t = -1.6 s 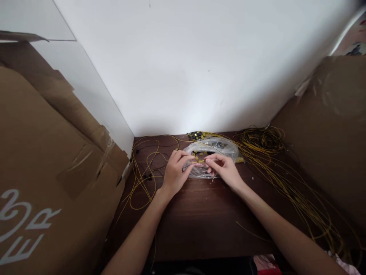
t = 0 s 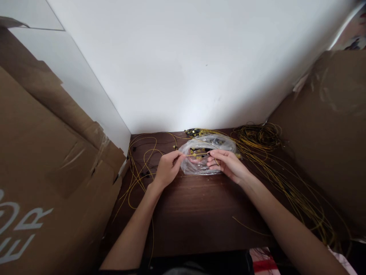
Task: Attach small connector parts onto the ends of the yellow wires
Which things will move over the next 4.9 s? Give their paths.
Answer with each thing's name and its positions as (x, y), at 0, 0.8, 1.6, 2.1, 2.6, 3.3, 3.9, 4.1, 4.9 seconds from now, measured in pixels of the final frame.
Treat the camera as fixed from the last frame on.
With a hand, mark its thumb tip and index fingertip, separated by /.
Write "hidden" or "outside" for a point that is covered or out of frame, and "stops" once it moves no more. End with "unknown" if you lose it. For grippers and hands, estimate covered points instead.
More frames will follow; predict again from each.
thin yellow wire: (153, 174) (176, 152) (174, 149) (158, 166) (158, 167) (157, 168) (156, 168) (157, 167) (159, 164)
small black connector housing: hidden hidden hidden hidden (199, 161) (198, 162) (189, 156) (191, 157) (199, 161)
left hand: (184, 156)/(184, 161) (171, 151)/(172, 155) (167, 148)/(169, 147) (198, 165)/(202, 162) (198, 164)/(201, 159) (197, 165)/(198, 163) (189, 158)/(193, 154) (192, 159)/(195, 156) (197, 164)/(201, 161)
right hand: (210, 153)/(208, 155) (210, 154)/(210, 157) (207, 157)/(206, 157) (201, 165)/(202, 160) (201, 161)/(201, 160) (199, 164)/(199, 164) (222, 145)/(220, 142) (219, 148)/(218, 146) (203, 158)/(200, 156)

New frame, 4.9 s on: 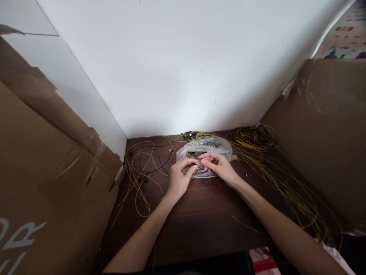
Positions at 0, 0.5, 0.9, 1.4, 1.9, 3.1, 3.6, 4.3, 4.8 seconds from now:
right hand: (202, 161)/(199, 159) (206, 159)/(201, 159) (204, 161)/(200, 159) (204, 161)/(203, 160) (200, 164)/(199, 162) (200, 165)/(197, 165) (197, 165)/(195, 166) (199, 163)/(197, 164) (198, 163)/(198, 164)

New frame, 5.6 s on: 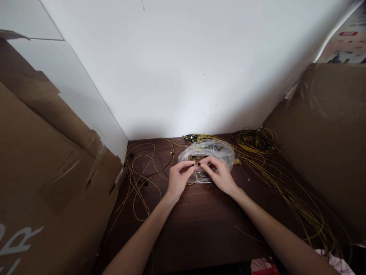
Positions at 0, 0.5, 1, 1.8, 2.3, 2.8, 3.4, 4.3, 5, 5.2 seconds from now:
right hand: (202, 165)/(200, 165) (205, 163)/(203, 165) (209, 161)/(208, 157) (200, 164)/(197, 165) (198, 167)/(198, 167) (198, 169)/(197, 166) (197, 170)/(199, 172) (204, 164)/(200, 162) (205, 166)/(199, 167) (204, 165)/(200, 162)

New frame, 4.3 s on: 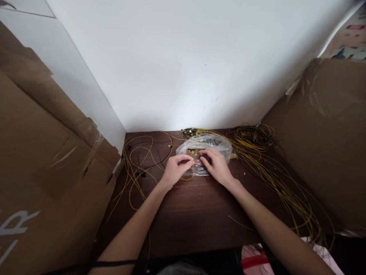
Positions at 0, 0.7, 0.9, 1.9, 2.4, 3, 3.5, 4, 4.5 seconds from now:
small black connector housing: (193, 161) (191, 162) (192, 161) (191, 159) (192, 159) (191, 161) (189, 158) (184, 154) (184, 154)
small yellow connector insert: hidden hidden hidden hidden hidden hidden (203, 145) (189, 149) (187, 152)
left hand: (194, 163)/(195, 161) (192, 162)/(196, 162) (193, 160)/(195, 160) (193, 160)/(194, 160) (194, 162)/(194, 160) (193, 163)/(194, 161) (191, 159)/(193, 159) (185, 156)/(185, 155) (185, 157)/(186, 153)
right hand: (202, 157)/(198, 155) (202, 159)/(196, 160) (202, 158)/(198, 155) (206, 155)/(203, 150) (203, 155)/(200, 153) (203, 153)/(201, 151) (207, 146)/(202, 144) (192, 151)/(190, 150) (189, 154)/(188, 151)

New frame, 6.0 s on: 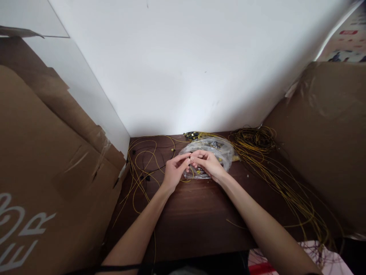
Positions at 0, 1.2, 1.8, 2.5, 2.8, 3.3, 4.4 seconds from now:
thin yellow wire: (157, 163) (156, 166) (154, 169) (154, 170) (153, 170) (156, 167) (157, 168)
small black connector housing: (190, 157) (188, 157) (188, 158) (190, 163) stops
small yellow connector insert: (190, 156) (188, 156) (187, 158) (190, 162) stops
left hand: (191, 161)/(192, 154) (189, 161)/(187, 155) (189, 162)/(189, 159) (190, 165)/(190, 164) (191, 165)/(189, 165) (195, 169)/(196, 159) (196, 170)/(196, 161)
right hand: (192, 158)/(191, 158) (190, 159)/(189, 156) (188, 161)/(189, 158) (189, 165)/(189, 163) (189, 165)/(189, 164) (193, 165)/(197, 159) (193, 163)/(194, 160)

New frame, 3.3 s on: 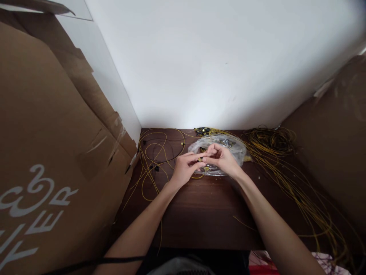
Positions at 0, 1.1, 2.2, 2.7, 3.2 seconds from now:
thin yellow wire: (166, 158) (168, 159) (162, 155) (160, 181) (178, 125)
small black connector housing: (202, 159) (201, 159) (196, 153) (175, 144) (162, 137)
small yellow connector insert: (200, 159) (200, 159) (194, 153) (174, 143) (162, 136)
left hand: (205, 163)/(207, 154) (205, 165)/(206, 156) (198, 159)/(198, 152) (175, 142)/(172, 137) (163, 136)/(161, 134)
right hand: (203, 160)/(208, 154) (204, 158)/(205, 155) (199, 157)/(198, 159) (188, 144)/(182, 149) (204, 111)/(193, 116)

